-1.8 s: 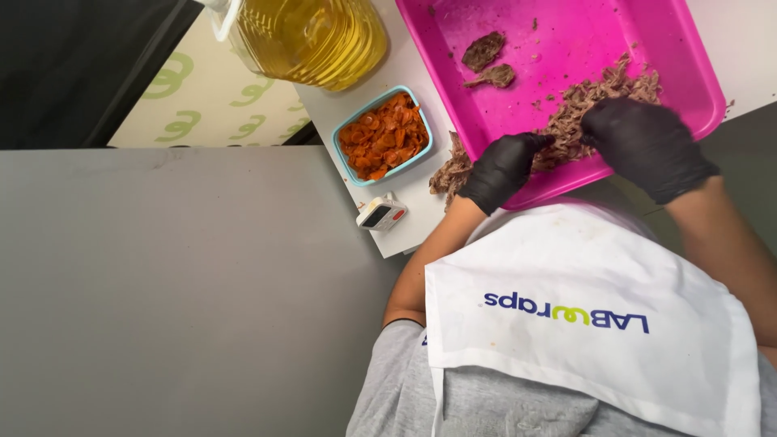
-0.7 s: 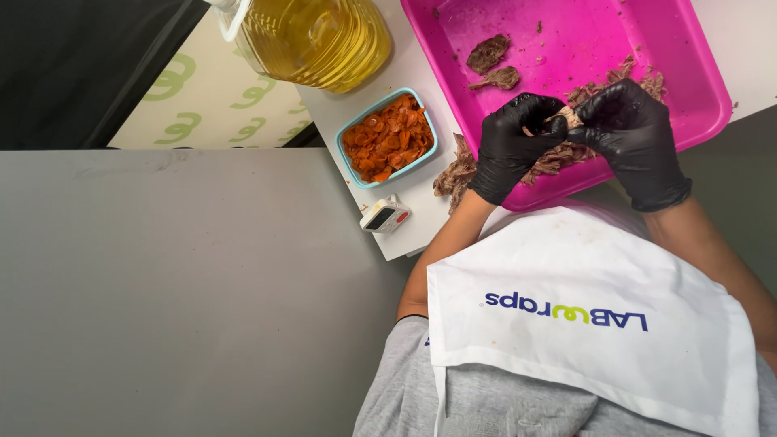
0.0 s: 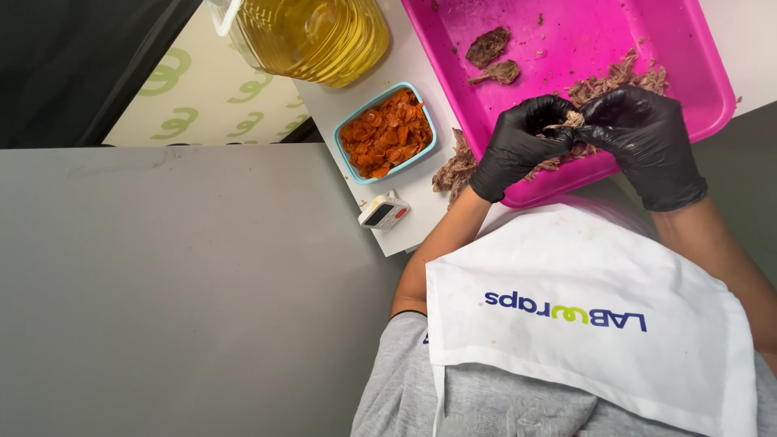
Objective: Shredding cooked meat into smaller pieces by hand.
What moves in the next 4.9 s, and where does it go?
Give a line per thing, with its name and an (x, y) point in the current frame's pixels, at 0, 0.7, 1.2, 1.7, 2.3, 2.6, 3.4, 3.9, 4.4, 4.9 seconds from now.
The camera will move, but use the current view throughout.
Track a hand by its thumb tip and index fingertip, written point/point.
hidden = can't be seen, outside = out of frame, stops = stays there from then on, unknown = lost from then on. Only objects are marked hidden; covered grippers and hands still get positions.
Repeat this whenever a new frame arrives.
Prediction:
elongated chunk of cooked meat: (498, 73) (498, 73) (498, 73) (498, 73) (498, 73) (498, 73) (549, 85) (583, 92) (589, 95) (581, 92)
left hand: (569, 139)/(567, 105) (559, 120)/(566, 102) (567, 138)/(565, 114) (557, 137)/(556, 113) (556, 127)/(552, 103) (551, 128)/(546, 109) (509, 64)/(517, 49) (564, 113)/(571, 90) (576, 112)/(574, 79) (568, 101)/(568, 77)
right hand: (585, 131)/(589, 120) (587, 130)/(593, 118) (577, 135)/(582, 121) (595, 123)/(598, 111) (585, 136)/(605, 122) (637, 110)/(642, 97) (630, 114)/(631, 108) (587, 112)/(595, 81) (586, 111)/(595, 99) (581, 104)/(591, 100)

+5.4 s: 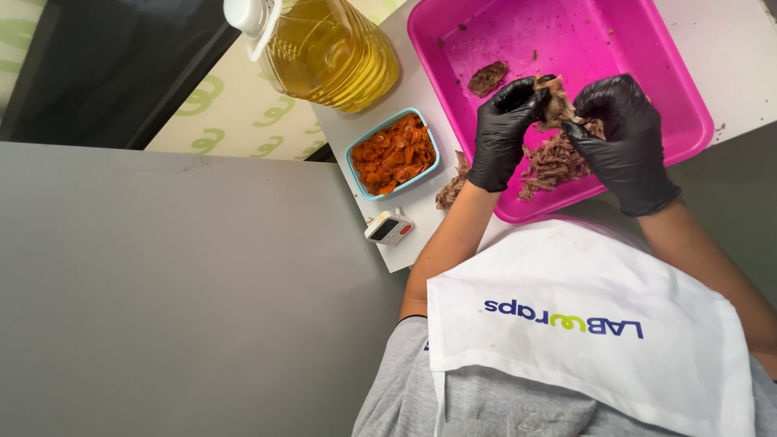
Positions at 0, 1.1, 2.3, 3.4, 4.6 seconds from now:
elongated chunk of cooked meat: (556, 103) hidden (564, 84) stops
pale strip of cooked meat: hidden (587, 94) (573, 115) hidden (561, 110)
left hand: (537, 98)/(538, 80) (518, 104)/(518, 83) (537, 115)/(544, 102) (572, 140)/(575, 133) (558, 124)/(554, 101)
right hand: (568, 120)/(583, 115) (600, 97)/(612, 86) (590, 144)/(600, 130) (604, 141)/(604, 136) (576, 117)/(584, 101)

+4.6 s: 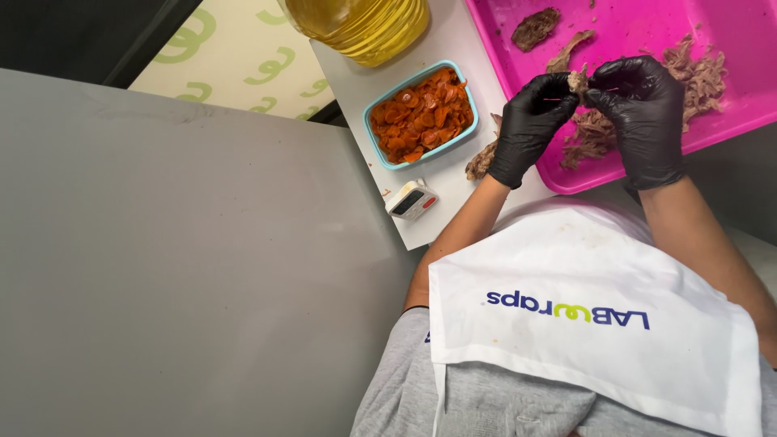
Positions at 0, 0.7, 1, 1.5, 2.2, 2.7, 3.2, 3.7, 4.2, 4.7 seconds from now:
pale strip of cooked meat: (578, 84) (577, 89) (584, 91) (592, 88) (589, 102) (595, 109) (602, 116) (627, 133) (601, 114) (590, 121)
left hand: (575, 99)/(572, 73) (577, 103)/(571, 94) (582, 106)/(577, 94) (578, 110)/(584, 93) (586, 115)/(587, 95) (579, 132)/(579, 121) (583, 126)/(593, 109) (550, 84)/(550, 67) (591, 131)/(594, 107) (582, 133)/(584, 111)
right hand: (593, 92)/(603, 75) (587, 108)/(600, 99) (598, 108)/(607, 102) (686, 64)/(688, 57) (597, 115)/(606, 115) (662, 92)/(667, 81) (609, 126)/(610, 115) (621, 147)/(620, 136) (606, 134)/(610, 122) (598, 132)/(604, 108)

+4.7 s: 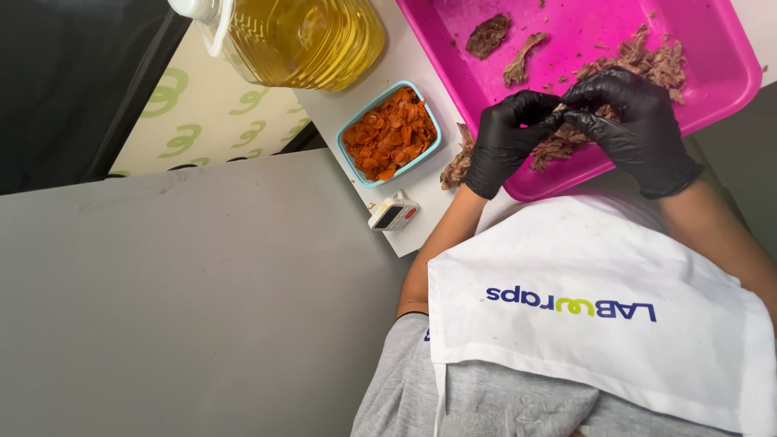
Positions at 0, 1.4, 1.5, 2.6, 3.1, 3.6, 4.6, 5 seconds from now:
elongated chunk of cooked meat: (522, 59) (522, 59) (522, 59) (522, 59) (518, 50) (519, 58) (523, 80) (537, 91)
pale strip of cooked meat: (562, 108) (573, 98) (573, 97) (691, 30) hidden hidden hidden hidden
left hand: (557, 121)/(555, 99) (561, 116)/(557, 90) (567, 122)/(561, 96) (505, 108)/(500, 93) (522, 66)/(515, 57) (529, 83)/(523, 70) (555, 66)/(547, 46) (559, 72)/(562, 44)
right hand: (570, 119)/(573, 95) (581, 110)/(584, 97) (580, 110)/(580, 99) (703, 61)/(704, 51) (602, 104)/(605, 92) (539, 79)/(547, 70) (568, 79)/(566, 70) (568, 77)/(567, 76)

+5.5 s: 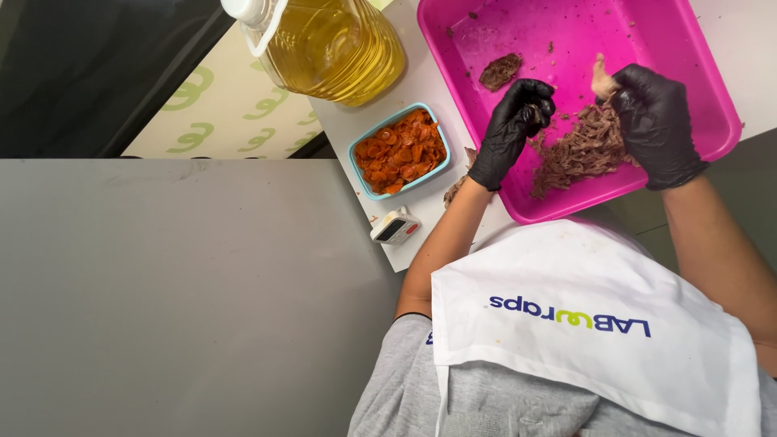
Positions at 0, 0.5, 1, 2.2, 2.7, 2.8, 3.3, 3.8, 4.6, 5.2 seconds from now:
elongated chunk of cooked meat: (602, 80) (582, 107) (520, 92) (528, 97) hidden hidden hidden hidden hidden hidden
small fibrous bit of cooked meat: hidden hidden hidden hidden hidden hidden hidden (574, 120) (565, 119) (549, 121)
left hand: (532, 101)/(549, 92) (570, 111)/(570, 96) (531, 93)/(525, 77) (533, 102)/(535, 84) (579, 122)/(578, 100) (560, 111)/(558, 94) (564, 134)/(575, 130) (554, 128)/(568, 102) (567, 133)/(565, 109) (546, 130)/(540, 106)
right hand: (614, 88)/(602, 93) (589, 106)/(586, 113) (573, 130)/(584, 137) (555, 151)/(553, 134) (597, 128)/(597, 121) (602, 138)/(603, 131) (627, 162)/(615, 152) (579, 132)/(583, 111) (585, 124)/(590, 111) (413, 89)/outside

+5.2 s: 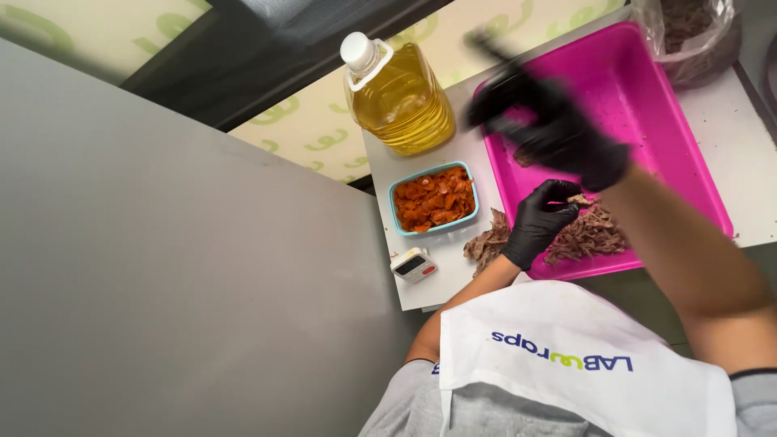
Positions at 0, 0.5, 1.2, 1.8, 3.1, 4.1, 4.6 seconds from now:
small fibrous bit of cooked meat: (579, 200) (578, 204) (561, 187) hidden (616, 206) (591, 205) (602, 213)
left hand: (576, 207)/(573, 186) (560, 208)/(555, 181) (538, 209)/(542, 186) (599, 217)/(596, 205) (611, 217)/(612, 200) (579, 213)/(584, 196) (593, 224)/(588, 203)
right hand: (484, 133)/(482, 43) (331, 254)/(231, 232) (480, 198)/(461, 171) (580, 209)/(592, 159) (621, 212)/(629, 205) (640, 221)/(633, 206) (607, 217)/(614, 216)

